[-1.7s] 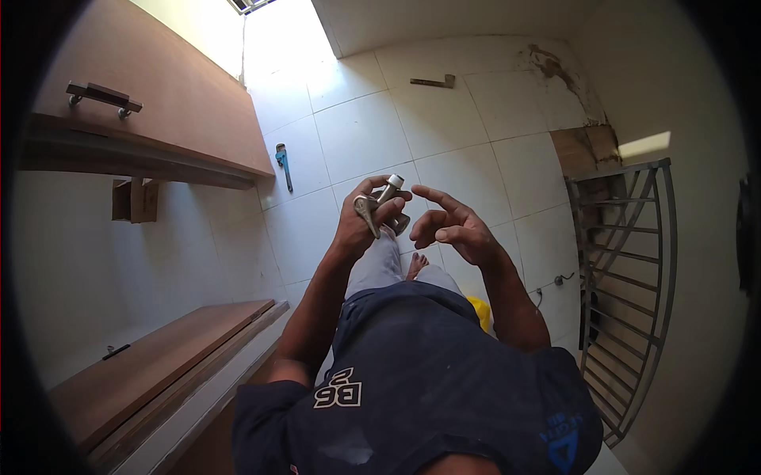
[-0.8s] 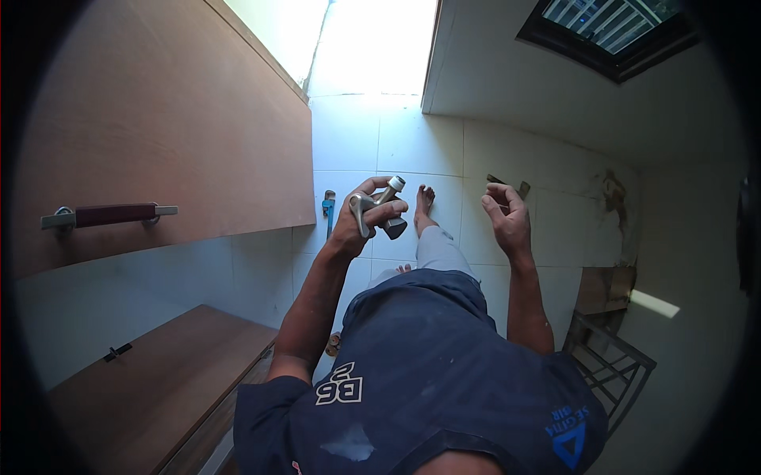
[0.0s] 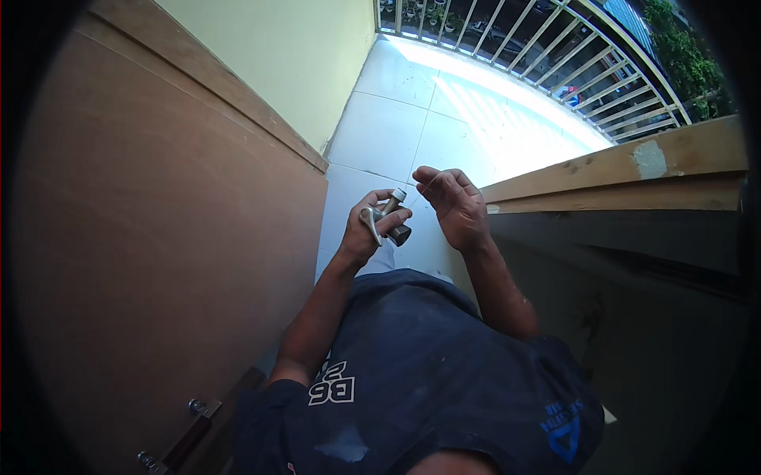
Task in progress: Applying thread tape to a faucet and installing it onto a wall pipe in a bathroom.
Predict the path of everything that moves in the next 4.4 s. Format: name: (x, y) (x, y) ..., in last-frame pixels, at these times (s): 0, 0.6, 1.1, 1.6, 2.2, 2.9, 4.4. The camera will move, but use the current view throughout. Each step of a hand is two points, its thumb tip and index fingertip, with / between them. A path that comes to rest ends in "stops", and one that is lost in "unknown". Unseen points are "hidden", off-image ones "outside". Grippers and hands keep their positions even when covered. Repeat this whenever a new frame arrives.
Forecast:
metal faucet with white-taped thread: (385, 216) (418, 42) (477, 1) outside outside outside outside
left hand: (406, 213)/(398, 197) (436, 33)/(432, 41) outside/(487, 4) outside outside outside outside
right hand: (450, 175)/(440, 177) (472, 6)/(467, 6) outside outside outside outside outside

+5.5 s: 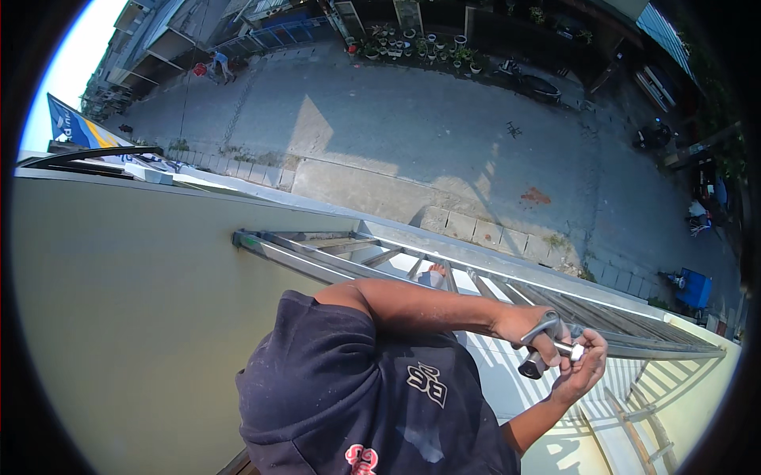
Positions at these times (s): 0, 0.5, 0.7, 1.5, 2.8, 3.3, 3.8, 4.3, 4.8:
metal faucet with white-taped thread: (549, 343) (566, 377) (556, 399) (549, 397) (554, 322) (553, 347) (545, 394) (526, 442) (523, 457)
left hand: (552, 365)/(560, 362) (567, 398)/(571, 392) (557, 417)/(560, 411) (553, 413)/(552, 408) (570, 321)/(567, 330) (565, 356)/(563, 362) (552, 409)/(550, 404) (533, 456)/(528, 451) (526, 468)/(521, 466)
right hand: (603, 354)/(587, 334) (582, 407)/(571, 407) (602, 420)/(593, 417) (573, 428)/(566, 422) (579, 346)/(580, 334) (570, 371)/(563, 367) (569, 411)/(564, 400) (539, 455)/(542, 447) (520, 469)/(522, 461)

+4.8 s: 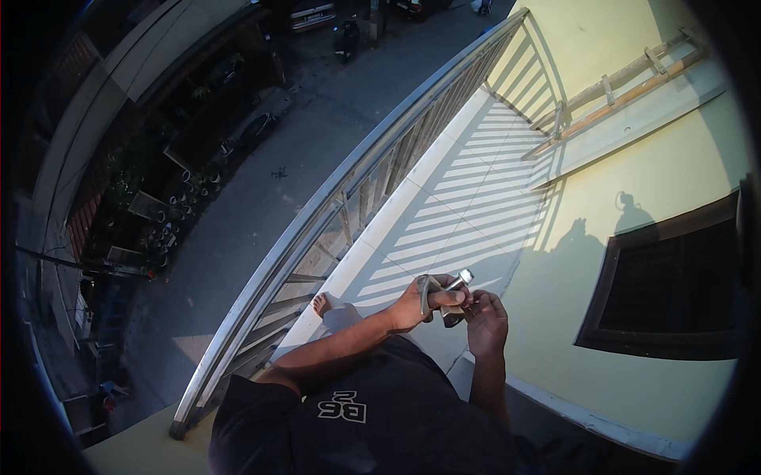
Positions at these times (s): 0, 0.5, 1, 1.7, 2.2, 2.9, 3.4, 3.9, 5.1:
metal faucet with white-taped thread: (444, 296) (335, 270) (232, 249) (228, 242) (235, 246) (255, 241) stops
left hand: (462, 294)/(466, 298) (345, 276)/(346, 267) (233, 246)/(241, 240) (222, 232)/(237, 230) (231, 239)/(247, 234) (257, 235)/(266, 240) (257, 237)/(266, 237) stops
right hand: (487, 295)/(478, 291) (363, 266)/(357, 256) (269, 236)/(269, 233) (250, 221)/(258, 232) (268, 221)/(279, 225) (286, 213)/(293, 217) (290, 205)/(299, 202) (298, 206)/(309, 199) (289, 210)/(294, 204)

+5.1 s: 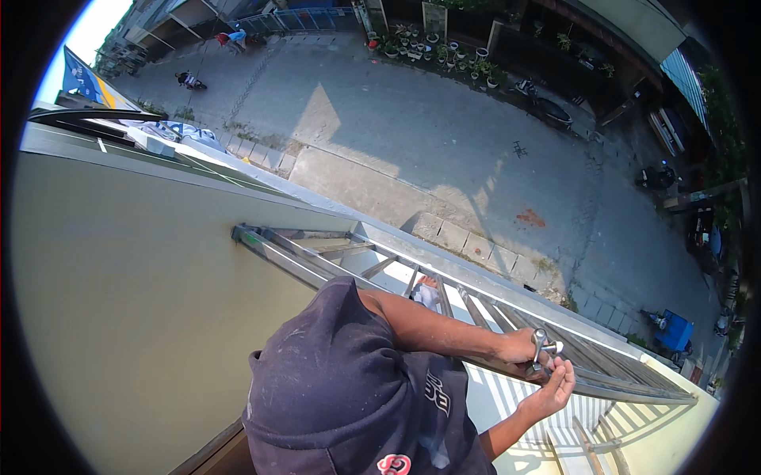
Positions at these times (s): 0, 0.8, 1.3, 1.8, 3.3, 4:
metal faucet with white-taped thread: (540, 351) (544, 345) (543, 349) (544, 348) (533, 417) (503, 452)
left hand: (551, 363)/(548, 364) (552, 357)/(549, 358) (547, 362)/(544, 363) (549, 361)/(544, 363) (533, 431)/(530, 426) (497, 463)/(500, 458)
right hand: (563, 369)/(567, 362) (573, 350)/(571, 347) (570, 356)/(561, 362) (566, 360)/(567, 358) (539, 424)/(546, 414) (510, 460)/(510, 451)

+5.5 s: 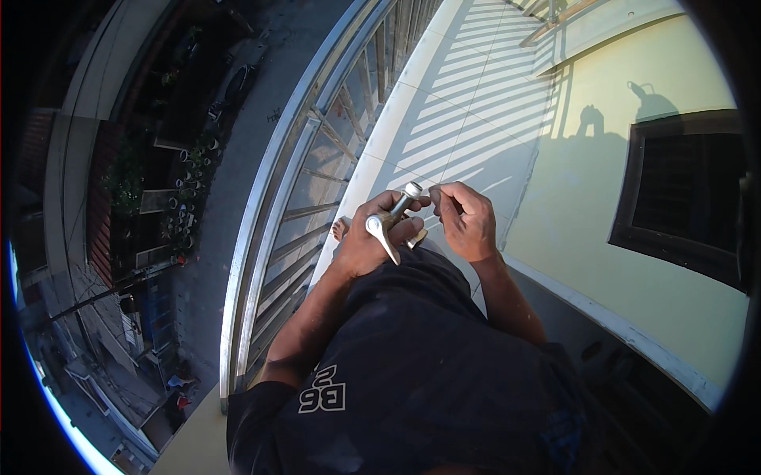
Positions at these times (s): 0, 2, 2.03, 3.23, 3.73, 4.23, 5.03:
metal faucet with white-taped thread: (391, 220) (521, 281) (523, 289) (538, 415) (523, 397) (463, 375) (420, 322)
left hand: (416, 223)/(415, 209) (534, 256)/(541, 249) (540, 266)/(546, 259) (552, 404)/(553, 412) (541, 398)/(537, 404) (481, 382)/(484, 388) (444, 333)/(429, 345)
right hand: (437, 195)/(435, 190) (505, 277)/(539, 268) (511, 285)/(543, 278) (539, 414)/(539, 409) (528, 399)/(522, 394) (470, 367)/(463, 375) (399, 330)/(425, 324)

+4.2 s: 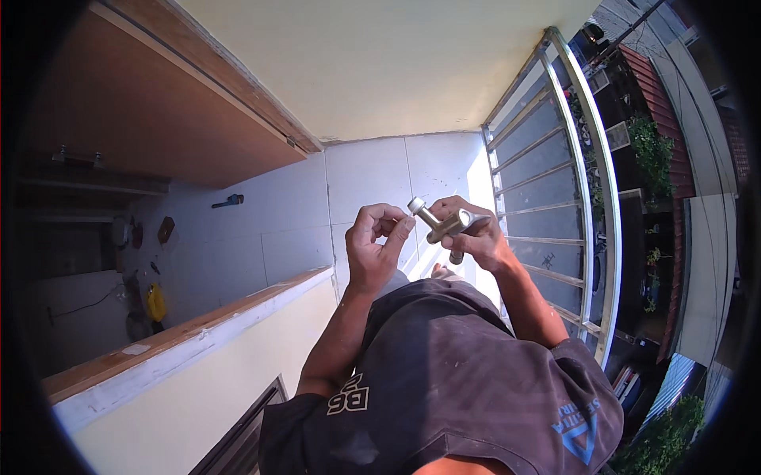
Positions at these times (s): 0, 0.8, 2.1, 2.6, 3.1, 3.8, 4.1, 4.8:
metal faucet with white-taped thread: (444, 226) (507, 255) (494, 267) (486, 274) (496, 273) (469, 265) (422, 252) (253, 225)
left hand: (410, 222)/(396, 214) (485, 259)/(487, 237) (466, 257)/(467, 243) (461, 262)/(462, 251) (472, 264)/(470, 254) (449, 250)/(441, 232) (388, 224)/(384, 229) (233, 221)/(242, 230)
right hand: (450, 244)/(437, 222) (525, 244)/(492, 250) (500, 288)/(499, 255) (486, 309)/(486, 258) (509, 286)/(488, 257) (494, 267)/(459, 240) (452, 223)/(406, 233) (256, 248)/(242, 200)

